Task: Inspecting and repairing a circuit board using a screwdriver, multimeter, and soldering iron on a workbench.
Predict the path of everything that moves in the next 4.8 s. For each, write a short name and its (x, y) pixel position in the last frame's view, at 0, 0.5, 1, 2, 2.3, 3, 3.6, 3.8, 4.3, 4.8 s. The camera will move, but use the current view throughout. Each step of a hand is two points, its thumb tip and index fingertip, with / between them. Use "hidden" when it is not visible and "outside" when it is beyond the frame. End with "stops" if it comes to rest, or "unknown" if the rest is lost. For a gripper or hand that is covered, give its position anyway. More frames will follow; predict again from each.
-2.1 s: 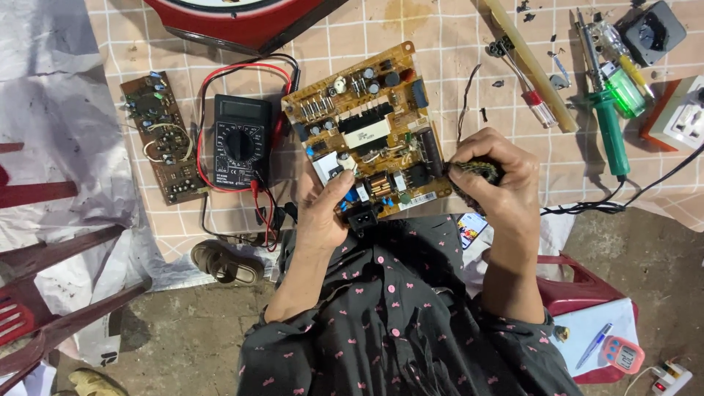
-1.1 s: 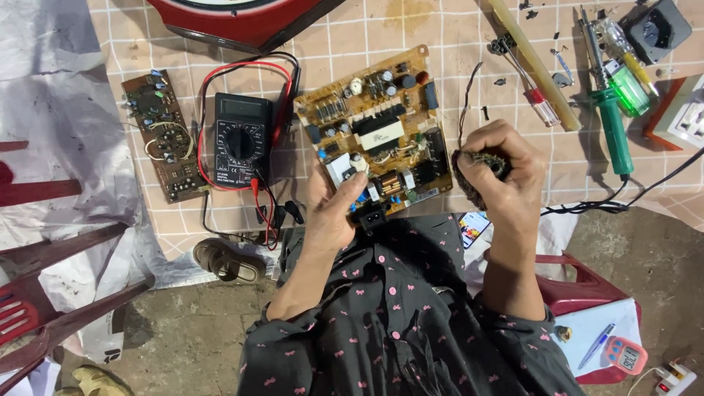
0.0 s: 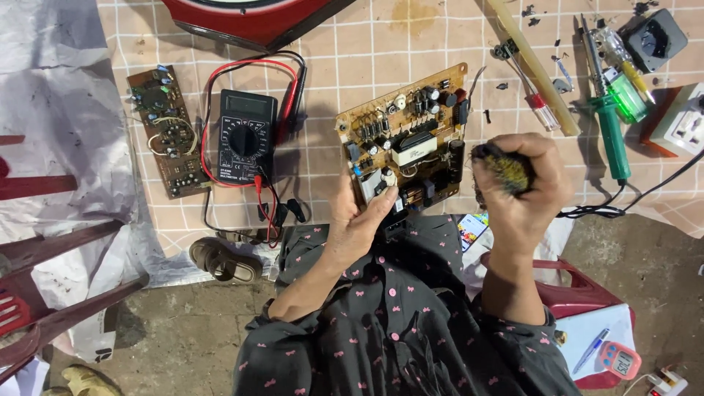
yellow-brown power supply circuit board: (407, 145) (415, 147) (415, 151) (426, 154) (424, 156) (414, 150) (413, 151) (416, 146) (414, 148) (409, 150)
dark steel wool scouring pad: (503, 172) (446, 188) (453, 179) (444, 176) (462, 165) (462, 177) (447, 184) (433, 188) (452, 193) (440, 198)
left hand: (395, 195)/(356, 140) (400, 202)/(380, 163) (402, 204)/(384, 164) (406, 205)/(393, 163) (403, 206)/(391, 164) (396, 201)/(381, 162) (396, 207)/(376, 164) (405, 202)/(377, 151) (399, 206)/(375, 162) (393, 201)/(369, 160)
right hand: (473, 158)/(493, 151) (452, 179)/(436, 165) (451, 173)/(442, 157) (467, 165)/(429, 155) (474, 166)/(441, 147) (473, 187)/(451, 152) (448, 177)/(427, 164) (434, 188)/(413, 169) (456, 189)/(431, 176) (455, 189)/(428, 178)

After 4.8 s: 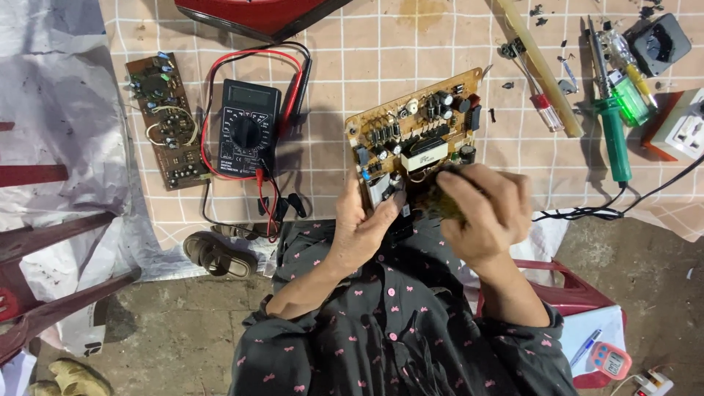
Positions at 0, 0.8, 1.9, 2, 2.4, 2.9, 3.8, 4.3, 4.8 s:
yellow-brown power supply circuit board: (418, 146) (415, 146) (421, 147) (422, 146) (424, 145) (419, 145) (416, 116) (415, 110) (386, 109)
dark steel wool scouring pad: (449, 196) (462, 179) (455, 163) (462, 162) (449, 174) (428, 187) (453, 170) (497, 151) (490, 97)
left hand: (400, 197)/(377, 155) (401, 197)/(377, 149) (407, 201)/(387, 155) (407, 200)/(388, 156) (406, 200)/(379, 151) (399, 197)/(384, 151) (400, 180)/(379, 132) (394, 165)/(371, 114) (368, 168)/(340, 110)
right hand: (464, 187)/(438, 174) (476, 175)/(451, 155) (476, 162)/(439, 144) (478, 162)/(443, 144) (469, 167)/(434, 155) (448, 180)/(411, 170) (476, 158)/(433, 145) (499, 126)/(475, 123) (516, 77)/(474, 59)

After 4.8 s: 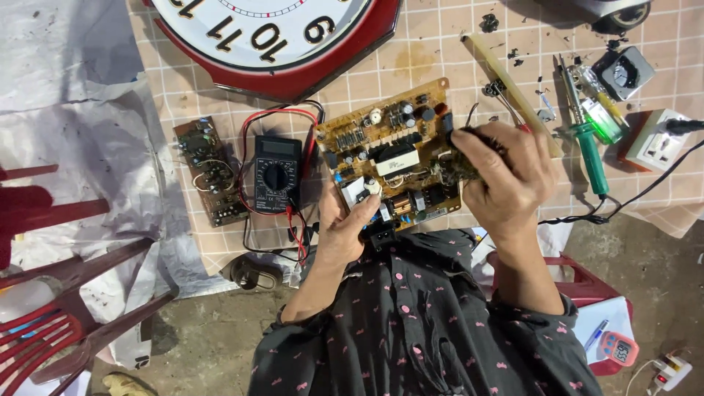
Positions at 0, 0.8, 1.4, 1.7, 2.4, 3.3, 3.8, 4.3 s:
yellow-brown power supply circuit board: (391, 162) (394, 152) (402, 147) (380, 146) (367, 138) (366, 139) (367, 139) (373, 140)
dark steel wool scouring pad: (468, 160) (480, 167) (484, 182) (491, 195) (512, 190) (452, 222) (451, 227) (490, 218)
left hand: (379, 208)/(354, 165) (383, 198)/(348, 153) (390, 193)/(354, 143) (371, 198)/(335, 153) (350, 197)/(309, 157) (368, 206)/(368, 195) (368, 210)/(372, 199) (371, 207)/(367, 196)
right hand: (486, 143)/(452, 134) (492, 160)/(460, 152) (486, 175)/(454, 170) (492, 184)/(470, 181) (503, 178)/(497, 178) (442, 206)/(436, 199) (450, 206)/(443, 201) (491, 189)/(487, 185)

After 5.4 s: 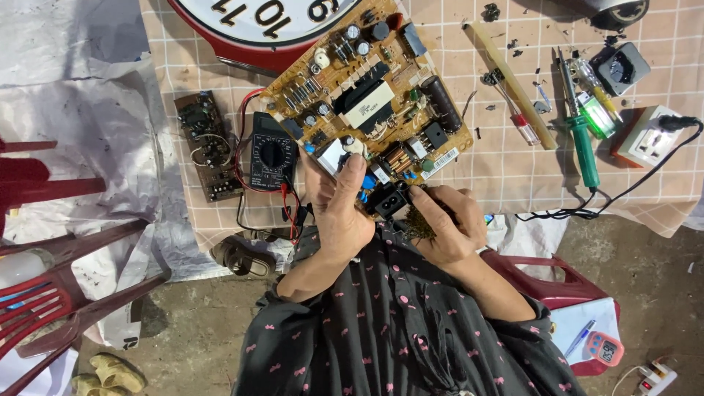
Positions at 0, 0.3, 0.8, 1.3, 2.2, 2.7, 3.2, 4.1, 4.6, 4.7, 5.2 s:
yellow-brown power supply circuit board: (367, 107) (368, 108) (372, 112) (371, 114) (371, 115) (374, 114) (373, 114) (379, 115) (374, 116) stops
dark steel wool scouring pad: (427, 217) (449, 204) (474, 184) (457, 197) (441, 211) (432, 219) (472, 181) (490, 151) (487, 134) stops
left hand: (367, 178)/(341, 154) (367, 179)/(335, 153) (367, 178)/(326, 150) (365, 176)/(315, 146) (365, 174)/(304, 140) (366, 169)/(300, 135) (364, 163)/(294, 128) (364, 168)/(319, 133) (357, 176)/(356, 145) (357, 173)/(360, 146) (351, 175)/(358, 143)
right hand: (413, 219)/(411, 193) (435, 197)/(438, 182) (471, 161)/(469, 155) (457, 174)/(450, 167) (431, 196)/(431, 191) (416, 224)/(421, 196) (471, 157)/(468, 149) (478, 139)/(488, 125) (508, 135)/(551, 107) (563, 137)/(588, 125) (598, 156)/(604, 149)

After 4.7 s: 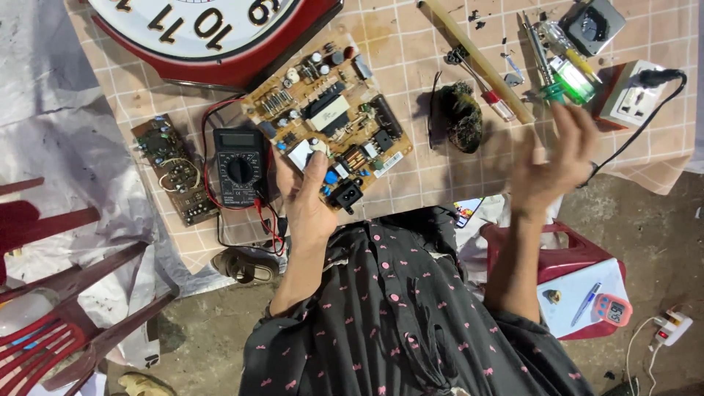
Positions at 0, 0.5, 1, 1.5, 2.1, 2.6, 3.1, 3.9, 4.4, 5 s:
yellow-brown power supply circuit board: (328, 118) (327, 120) (332, 123) (343, 128) (337, 131) (346, 114) (366, 112) (358, 107) (361, 103) (358, 101)
green-handled soldering iron: (552, 95) (560, 90) (552, 152) (517, 168) (504, 172) (481, 133) (500, 104) (468, 99) (460, 100) (460, 101)
left hand: (329, 181)/(321, 157) (321, 184)/(314, 157) (323, 190)/(311, 167) (339, 187)/(326, 174) (334, 196)/(320, 177) (345, 186)/(334, 142) (347, 127)/(321, 111) (345, 111)/(335, 103) (362, 113)/(353, 107) (357, 108)/(353, 107)
right hand: (531, 118)/(554, 103) (573, 129)/(580, 120) (586, 178)/(598, 162) (583, 191)/(591, 173) (568, 186)/(582, 172) (534, 137)/(538, 122) (548, 95)/(543, 78) (522, 93)/(504, 81) (513, 92)/(496, 83) (511, 94)/(496, 86)

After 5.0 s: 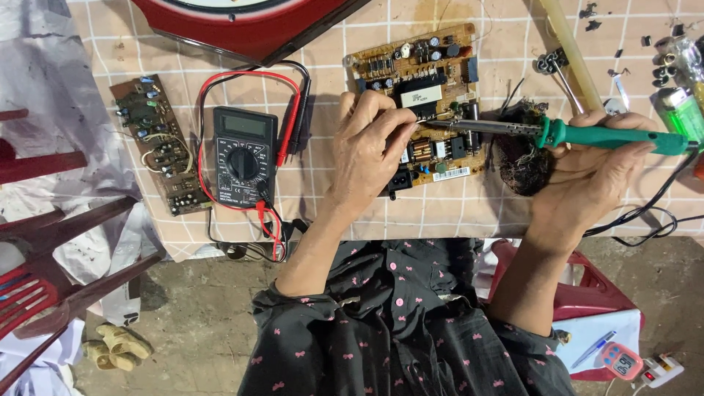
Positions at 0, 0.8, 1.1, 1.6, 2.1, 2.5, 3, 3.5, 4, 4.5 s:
dark steel wool scouring pad: (525, 150) (525, 150) (525, 150) (525, 150) (529, 133) (600, 103) (587, 97) stops
green-handled soldering iron: (553, 133) (539, 157) (527, 156) (516, 179) (562, 189) (642, 162) (577, 163) (553, 151) (552, 158) (543, 166)
right hand: (644, 146)/(616, 125) (626, 195)/(621, 160) (599, 196)/(603, 154) (557, 202)/(558, 179) (627, 186)/(594, 176) outside/(677, 153) (631, 183)/(612, 158) (601, 165)/(587, 144) (564, 159)/(577, 149) (555, 170)/(571, 162)

